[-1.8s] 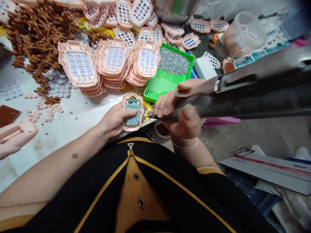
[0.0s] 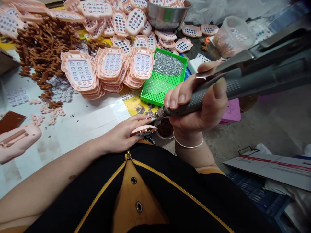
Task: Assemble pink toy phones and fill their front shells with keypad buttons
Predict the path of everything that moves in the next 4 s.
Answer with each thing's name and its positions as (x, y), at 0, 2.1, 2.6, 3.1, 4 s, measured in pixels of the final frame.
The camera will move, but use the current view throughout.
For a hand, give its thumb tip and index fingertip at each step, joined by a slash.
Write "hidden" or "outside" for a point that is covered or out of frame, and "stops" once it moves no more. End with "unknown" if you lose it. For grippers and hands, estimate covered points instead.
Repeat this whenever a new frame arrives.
pink phone shell with green circuit board: (144, 129) (126, 116) (119, 123) (38, 133) (2, 145)
gray electric screwdriver: (236, 84) hidden (221, 90) (184, 97) (184, 97)
left hand: (144, 134)/(156, 126) (133, 116)/(133, 109) (125, 121)/(127, 112) (33, 132)/(45, 119) (4, 142)/(14, 126)

